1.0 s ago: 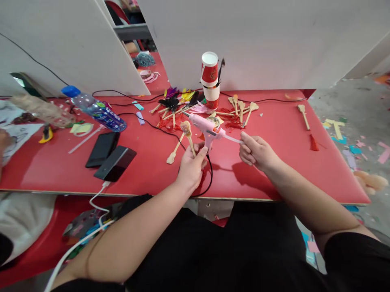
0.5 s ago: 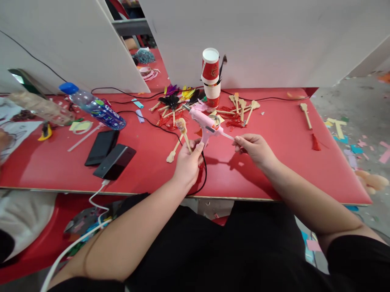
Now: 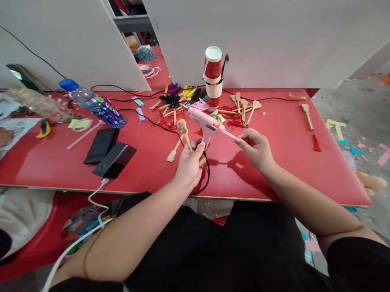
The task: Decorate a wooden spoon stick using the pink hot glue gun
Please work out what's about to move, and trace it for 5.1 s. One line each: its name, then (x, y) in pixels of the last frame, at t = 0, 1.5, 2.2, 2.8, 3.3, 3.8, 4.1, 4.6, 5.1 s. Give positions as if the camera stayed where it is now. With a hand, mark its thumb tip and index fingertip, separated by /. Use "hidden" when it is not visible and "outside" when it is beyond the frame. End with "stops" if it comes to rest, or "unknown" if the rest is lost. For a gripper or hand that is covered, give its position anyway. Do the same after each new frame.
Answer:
pink hot glue gun: (207, 123) (208, 127) (203, 132) (202, 130) (175, 120) (196, 130) (195, 130) (195, 130) (198, 133)
translucent glue stick: (232, 135) (233, 136) (227, 141) (231, 139) (234, 129) (233, 137) (231, 137) (229, 139) (224, 146)
decorated wooden spoon stick: (186, 135) (188, 137) (187, 139) (185, 137) (160, 131) (180, 140) (180, 140) (180, 140) (181, 144)
left hand: (209, 142)/(195, 149) (212, 146)/(196, 152) (211, 144)/(196, 153) (210, 143)/(193, 149) (188, 131)/(174, 142) (205, 145)/(189, 152) (204, 143)/(188, 152) (204, 144)/(188, 153) (209, 146)/(190, 152)
right hand: (233, 139)/(237, 144) (240, 132)/(239, 145) (229, 145)/(230, 147) (238, 135)/(236, 147) (243, 129)/(239, 140) (243, 134)/(240, 144) (243, 134)/(240, 144) (241, 136)/(241, 145) (236, 142)/(236, 149)

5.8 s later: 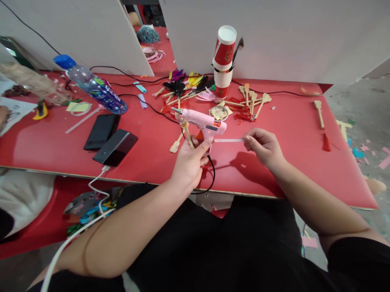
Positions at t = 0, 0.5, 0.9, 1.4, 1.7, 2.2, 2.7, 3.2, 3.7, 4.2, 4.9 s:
pink hot glue gun: (206, 123) (205, 123) (218, 135) (222, 140) stops
translucent glue stick: (231, 140) (231, 142) (237, 136) (248, 131) (245, 127) (226, 150) (232, 146) (235, 155) stops
decorated wooden spoon stick: (188, 135) (189, 134) (202, 134) (209, 136) (208, 135) (212, 134) (216, 137) (225, 148) stops
left hand: (215, 137)/(197, 143) (214, 136)/(198, 144) (216, 147)/(207, 148) (220, 150)/(211, 149) (214, 149)/(204, 151) (230, 150)/(212, 152) (229, 151)/(226, 149) (232, 159)/(229, 155) (229, 157)/(228, 155) stops
right hand: (245, 136)/(244, 144) (245, 136)/(243, 142) (240, 135)/(242, 137) (244, 132)/(243, 140) (242, 130)/(242, 139) (228, 154)/(224, 163) (240, 146)/(236, 145) (246, 150)/(238, 153) (244, 152)/(239, 154) (243, 153)/(238, 153) (242, 156)/(239, 156)

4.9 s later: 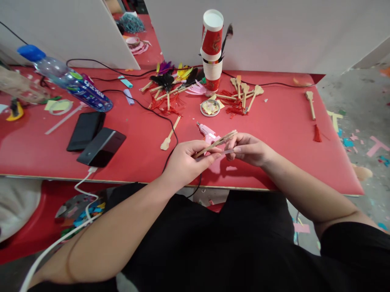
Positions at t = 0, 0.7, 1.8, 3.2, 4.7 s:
translucent glue stick: (225, 152) (226, 151) (224, 150) (220, 148) (211, 145)
decorated wooden spoon stick: (217, 143) (214, 138) (209, 134) (205, 132) (204, 132)
left hand: (220, 154)/(221, 153) (221, 153)/(220, 152) (223, 152)/(215, 151) (221, 153)/(212, 149) (217, 147)/(208, 148)
right hand: (233, 151)/(230, 150) (237, 149)/(230, 149) (229, 155)/(229, 151) (225, 150)/(226, 144) (226, 145)/(224, 143)

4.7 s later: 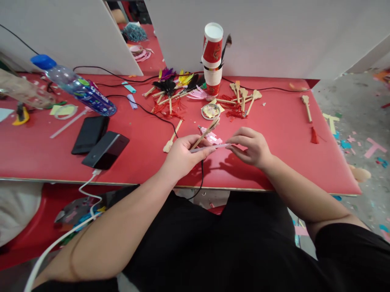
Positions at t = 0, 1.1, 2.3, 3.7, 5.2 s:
left hand: (218, 149)/(210, 150) (212, 149)/(202, 148) (216, 150)/(207, 152) (215, 151)/(206, 152) (206, 149)/(204, 148)
right hand: (227, 147)/(225, 145) (228, 153)/(224, 153) (229, 156)/(231, 151) (230, 159)/(227, 153) (230, 149)/(233, 146)

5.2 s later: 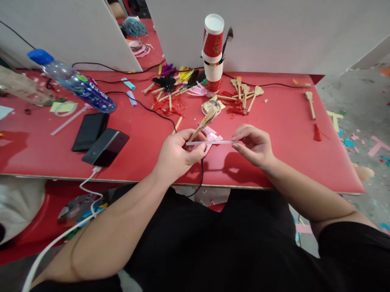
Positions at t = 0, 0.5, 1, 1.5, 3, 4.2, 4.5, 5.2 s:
translucent glue stick: (211, 142) (217, 139) (219, 138) (224, 134) stops
left hand: (205, 146)/(204, 145) (211, 144)/(212, 141) (212, 141)/(209, 141) (204, 141)/(209, 138) (205, 140)/(209, 139) (207, 138)/(209, 137) (204, 137)/(206, 138) (207, 137)/(208, 135)
right hand: (230, 147)/(233, 144) (239, 138)/(240, 136) (240, 135)/(239, 133) (244, 134)/(244, 131) stops

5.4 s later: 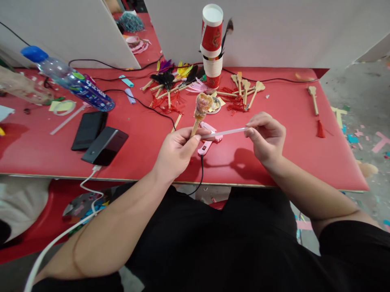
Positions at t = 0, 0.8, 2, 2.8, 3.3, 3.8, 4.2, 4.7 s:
translucent glue stick: (225, 132) (237, 131) (225, 142) (223, 142) (223, 143) (222, 147) (222, 145) (221, 142)
decorated wooden spoon stick: (199, 116) (209, 119) (207, 128) (211, 130) (214, 131) (214, 135) stops
left hand: (203, 134)/(207, 135) (212, 134)/(215, 139) (224, 152)/(202, 149) (220, 148)/(215, 144) (220, 143)/(217, 150) (225, 149)/(215, 155) (222, 149)/(217, 149) (219, 147)/(215, 147)
right hand: (246, 130)/(246, 129) (257, 110)/(255, 120) (231, 134)/(226, 133) (232, 140)/(230, 140) (230, 144)/(227, 142) (222, 152)/(221, 149) (225, 146)/(227, 145) (230, 144)/(225, 140)

